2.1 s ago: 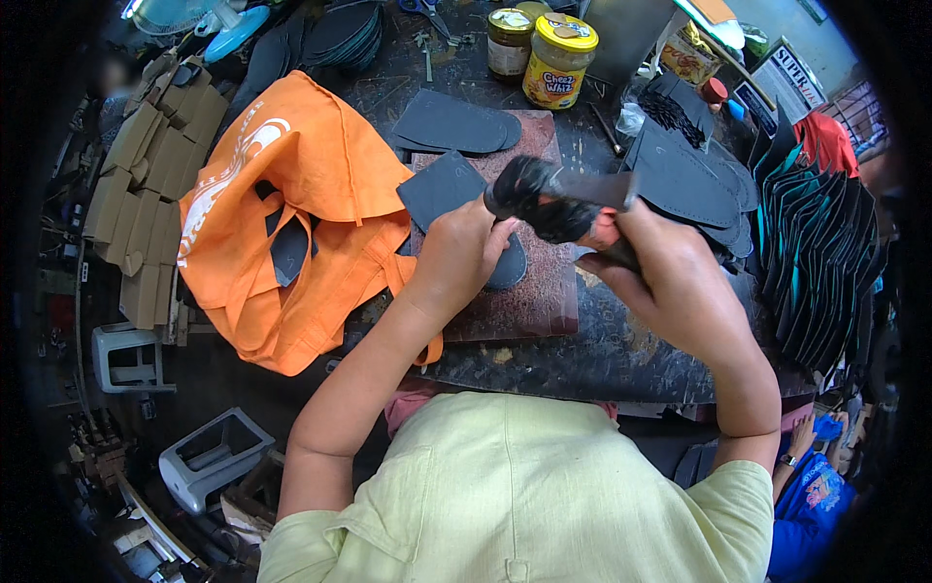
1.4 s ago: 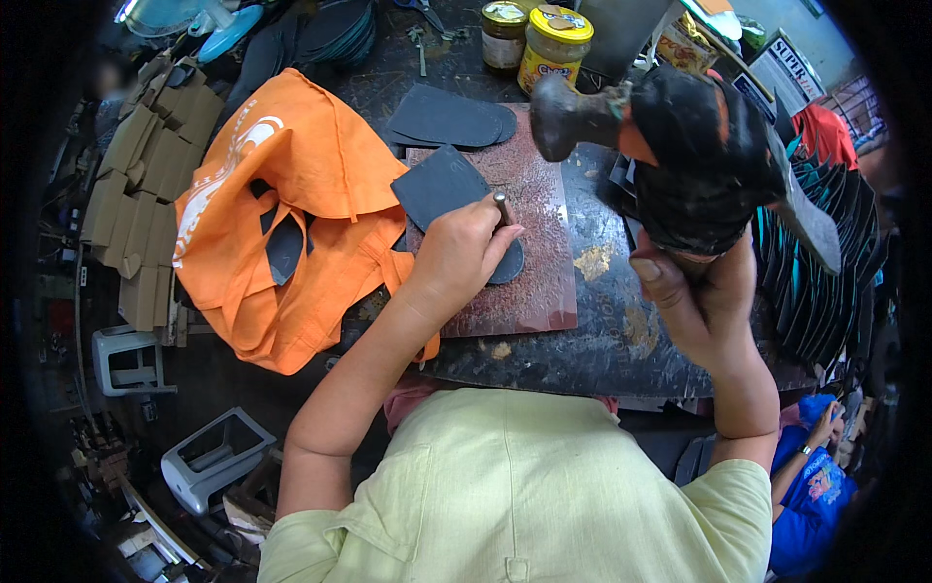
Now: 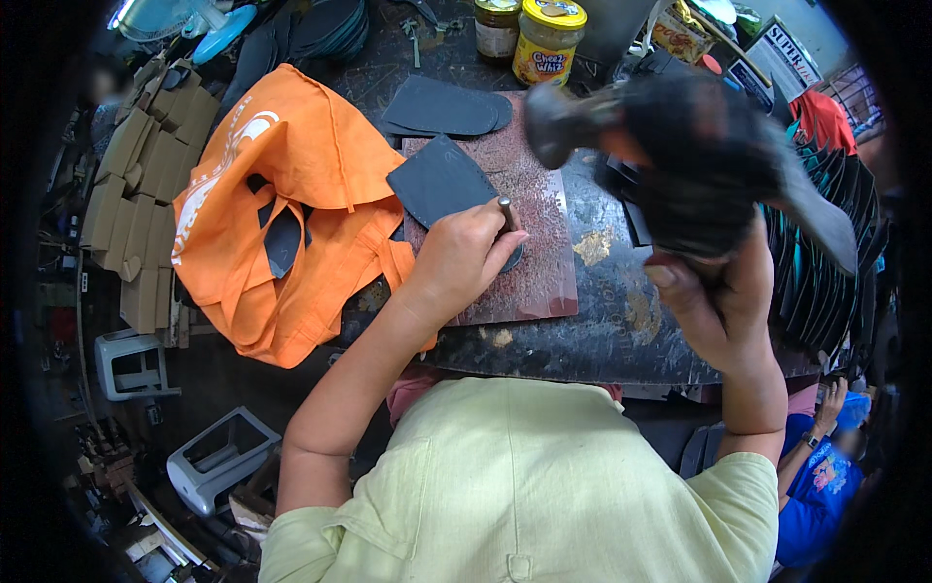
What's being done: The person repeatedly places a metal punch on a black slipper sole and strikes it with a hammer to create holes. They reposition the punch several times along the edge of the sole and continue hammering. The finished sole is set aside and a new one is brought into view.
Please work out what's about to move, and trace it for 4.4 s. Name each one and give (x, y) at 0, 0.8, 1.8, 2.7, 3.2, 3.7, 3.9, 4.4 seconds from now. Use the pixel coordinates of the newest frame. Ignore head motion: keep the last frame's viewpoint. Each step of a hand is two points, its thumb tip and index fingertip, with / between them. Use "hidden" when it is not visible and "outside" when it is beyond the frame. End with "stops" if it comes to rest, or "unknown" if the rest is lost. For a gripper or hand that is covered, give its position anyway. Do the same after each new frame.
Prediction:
hammer with black-wrapped head: (692, 175) (586, 227) (577, 237) (585, 232) (779, 201) (609, 226) (600, 239) (604, 241)
metal punch: (508, 214) (500, 226) (486, 228) (481, 229) (487, 238) (504, 204) (517, 227) (440, 191)
black slipper sole: (450, 192) (450, 195) (451, 199) (449, 200) (452, 200) (440, 178) (431, 176) (476, 239)
left hand: (524, 236)/(506, 231) (517, 249)/(500, 243) (505, 255)/(492, 246) (499, 252)/(484, 246) (503, 261)/(490, 255) (495, 230)/(484, 219) (497, 238)/(501, 226) (461, 204)/(453, 207)
right hand: (633, 269)/(666, 187) (629, 290)/(628, 235) (607, 297)/(611, 250) (609, 297)/(612, 242) (673, 305)/(727, 189) (612, 273)/(621, 231) (603, 281)/(616, 246) (604, 282)/(621, 242)

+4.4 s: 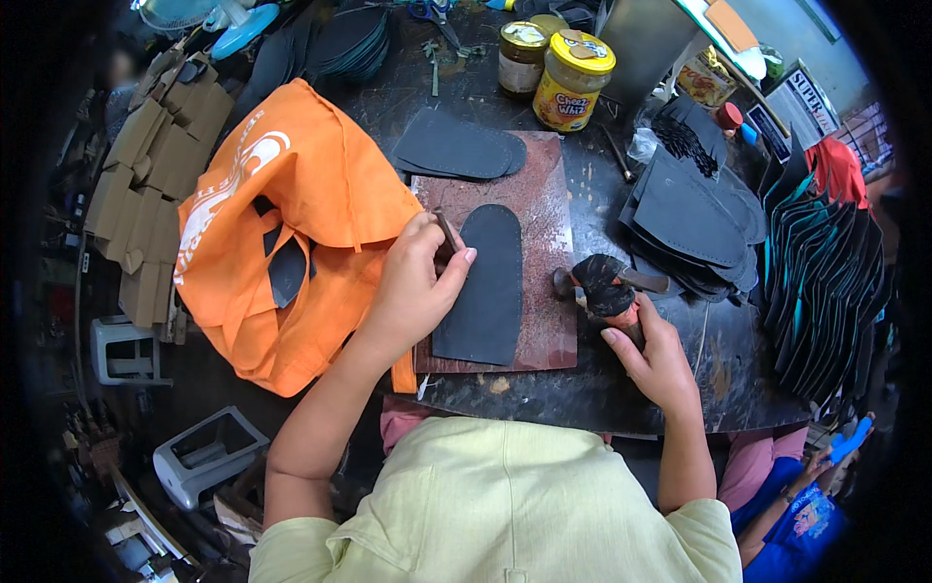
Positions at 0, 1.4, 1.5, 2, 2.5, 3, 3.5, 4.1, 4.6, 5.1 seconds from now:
hammer with black-wrapped head: (609, 293) (668, 196) (568, 208) (714, 184) (616, 202) (588, 214) (583, 222) (657, 204) (634, 217) (646, 222)
metal punch: (450, 233) (518, 201) (507, 204) (506, 195) (506, 200) (507, 206) (507, 213) (509, 218) (510, 225) (511, 235)
black slipper sole: (482, 286) (487, 300) (487, 300) (488, 300) (487, 300) (487, 302) (487, 304) stops
left hand: (469, 249)/(461, 251) (524, 217)/(512, 208) (525, 218)/(511, 207) (517, 214)/(502, 209) (521, 223)/(504, 212) (522, 227)/(504, 220) (521, 236)/(505, 226) (519, 242)/(503, 235) (520, 250)/(506, 239) (519, 256)/(508, 252)
right hand: (605, 335)/(626, 294) (604, 276)/(643, 211) (585, 270)/(601, 224) (660, 275)/(692, 199) (626, 281)/(633, 223) (605, 287)/(624, 235) (604, 298)/(624, 237) (630, 291)/(662, 230) (620, 308)/(655, 247) (628, 308)/(664, 239)

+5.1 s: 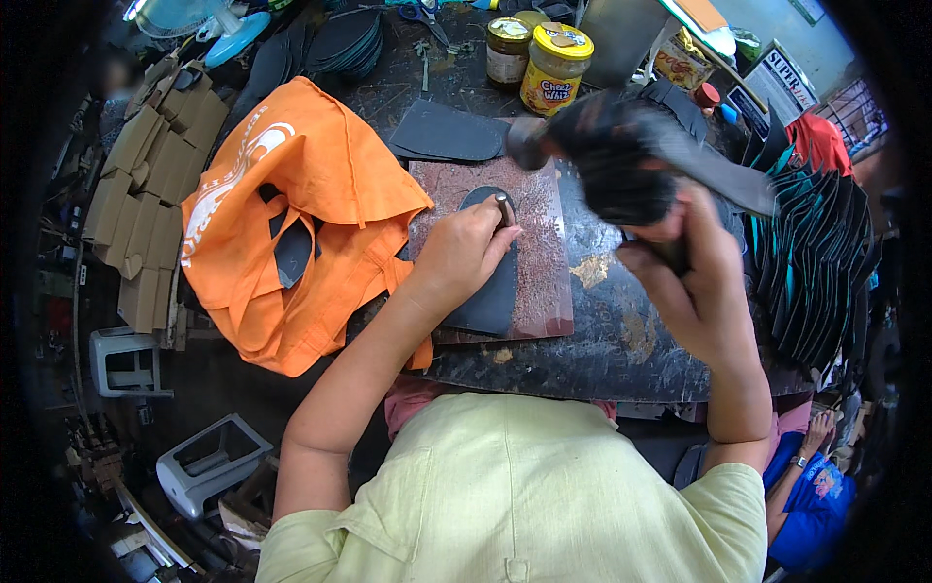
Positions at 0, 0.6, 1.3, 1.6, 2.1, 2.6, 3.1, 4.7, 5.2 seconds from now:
hammer with black-wrapped head: (626, 175) (699, 187) (574, 234) (590, 231) (581, 240) (585, 249) (590, 252) (626, 292) (626, 292)
metal punch: (505, 211) (508, 222) (506, 236) (511, 241) (513, 250) (514, 256) (513, 262) (492, 155) (424, 131)
black slipper sole: (486, 283) (489, 283) (492, 290) (494, 290) (495, 294) (492, 297) (479, 240) (599, 234) (690, 176)
black slipper sole: (446, 134) (446, 134) (446, 134) (446, 134) (446, 134) (446, 134) (446, 134) (446, 134) (463, 142)
left hand: (514, 230)/(503, 227) (515, 241)/(504, 234) (513, 251)/(500, 241) (515, 256)/(503, 246) (519, 264)/(501, 257) (520, 272)/(503, 260) (519, 279)/(506, 265) (515, 181)/(502, 174) (432, 145)/(417, 136)
right hand: (619, 256)/(644, 189) (615, 265)/(650, 200) (607, 292)/(615, 239) (594, 295)/(614, 237) (593, 305)/(605, 247) (596, 314)/(613, 254) (593, 325)/(611, 258) (653, 231)/(661, 178) (671, 245)/(669, 170)

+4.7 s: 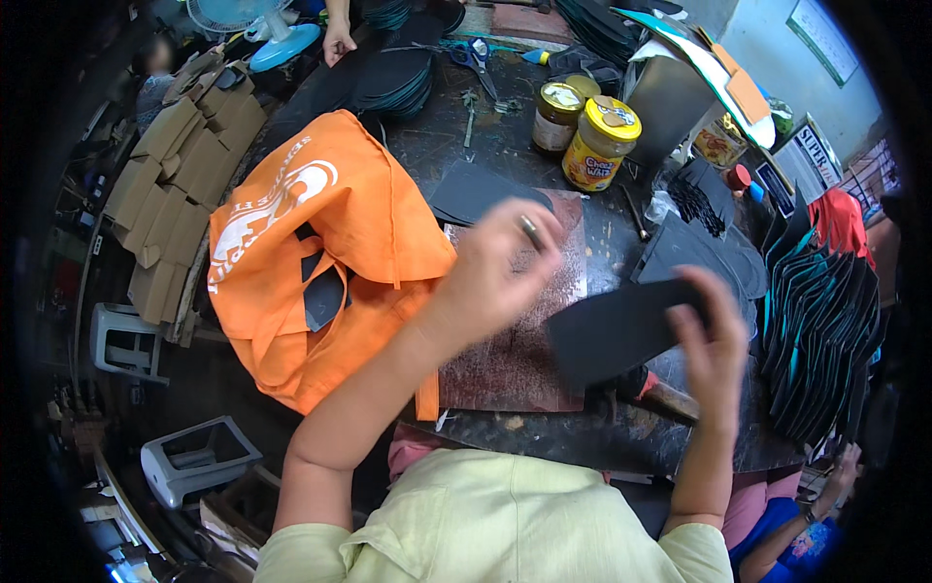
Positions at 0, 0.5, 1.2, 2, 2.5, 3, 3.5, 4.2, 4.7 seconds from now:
hammer with black-wrapped head: (645, 389) (645, 389) (645, 389) (613, 334) (620, 329) (593, 309) (623, 309) (642, 310) (593, 327)
metal punch: (533, 235) (464, 189) (483, 198) (530, 262) (532, 264) (532, 283) (529, 272) (530, 281) (529, 299)
black slipper sole: (623, 329) (712, 267) stops
black slipper sole: (478, 197) (500, 204) (536, 241) (516, 327) (518, 329) (520, 333) stops
left hand: (551, 264)/(540, 255) (471, 205)/(457, 192) (505, 218)/(492, 214) (533, 277)/(523, 274) (539, 284)/(526, 277) (541, 300)/(530, 288) (538, 293)/(521, 287) (541, 303)/(528, 294) (544, 312)/(526, 306)
right hand: (672, 322)/(687, 272) (685, 326)/(694, 255) (633, 397)/(654, 325) (617, 372)/(628, 344) (628, 371)/(642, 324) (609, 353)/(621, 313) (634, 354)/(650, 315) (635, 354)/(659, 312) (610, 363)/(625, 323)

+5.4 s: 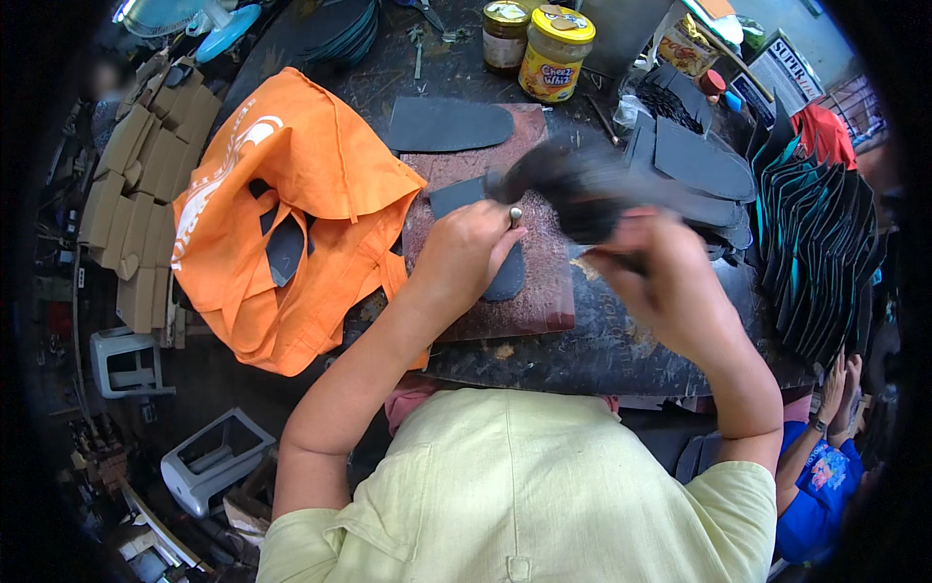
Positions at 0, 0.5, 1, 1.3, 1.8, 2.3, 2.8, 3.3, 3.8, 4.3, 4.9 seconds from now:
hammer with black-wrapped head: (594, 200) (646, 198) (603, 214) (674, 191) (688, 197) (603, 234) (591, 284) (577, 263) (610, 256) (616, 194) (609, 199)
metal punch: (515, 219) (516, 220) (516, 227) (508, 223) (505, 232) (506, 233) (465, 185) (466, 146) (500, 190) (523, 205) (522, 212)
black slipper sole: (501, 258) (503, 258) (504, 264) (497, 258) (494, 257) (475, 212) (490, 241) (482, 211) (464, 192) stops
left hand: (519, 233)/(508, 219) (523, 237)/(507, 220) (522, 245)/(504, 236) (521, 247)/(503, 235) (520, 253)/(507, 246) (519, 244)/(508, 238) (477, 206)/(464, 201) (478, 157)/(468, 152) (516, 209)/(502, 203) (527, 221)/(517, 209) (532, 225)/(514, 214)
right hand: (597, 267)/(616, 213) (605, 271)/(621, 203) (593, 279)/(610, 225) (630, 282)/(664, 205) (648, 271)/(676, 213) (620, 290)/(630, 249) (606, 320)/(618, 289) (592, 301)/(605, 267) (624, 302)/(634, 258) (606, 269)/(617, 216) (599, 267)/(614, 214)

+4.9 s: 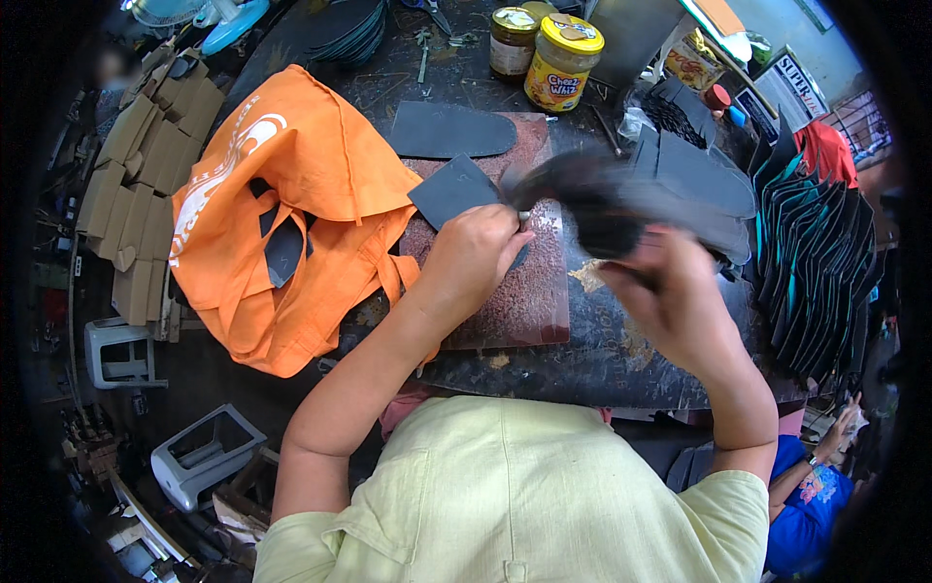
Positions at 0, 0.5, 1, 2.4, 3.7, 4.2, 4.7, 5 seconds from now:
hammer with black-wrapped head: (612, 214) (638, 209) (672, 207) (643, 222) (598, 242) (629, 268) (605, 248) (576, 245)
metal punch: (523, 222) (523, 226) (521, 229) (493, 228) (483, 217) (469, 199) (454, 180) (473, 174)
black slipper sole: (465, 200) (464, 202) (464, 203) (466, 205) (467, 202) (528, 209) (477, 258) (477, 258)
left hand: (533, 235)/(514, 223) (534, 241)/(516, 227) (521, 250)/(512, 239) (513, 254)/(493, 248) (488, 251)/(478, 242) (508, 211)/(501, 198) (468, 202)/(455, 203) (485, 191)/(478, 190)
right hand: (598, 281)/(616, 229) (601, 282)/(627, 220) (611, 285)/(642, 222) (633, 302)/(664, 248) (618, 299)/(634, 256) (628, 305)/(645, 275) (610, 293)/(621, 257) (586, 284)/(597, 247)

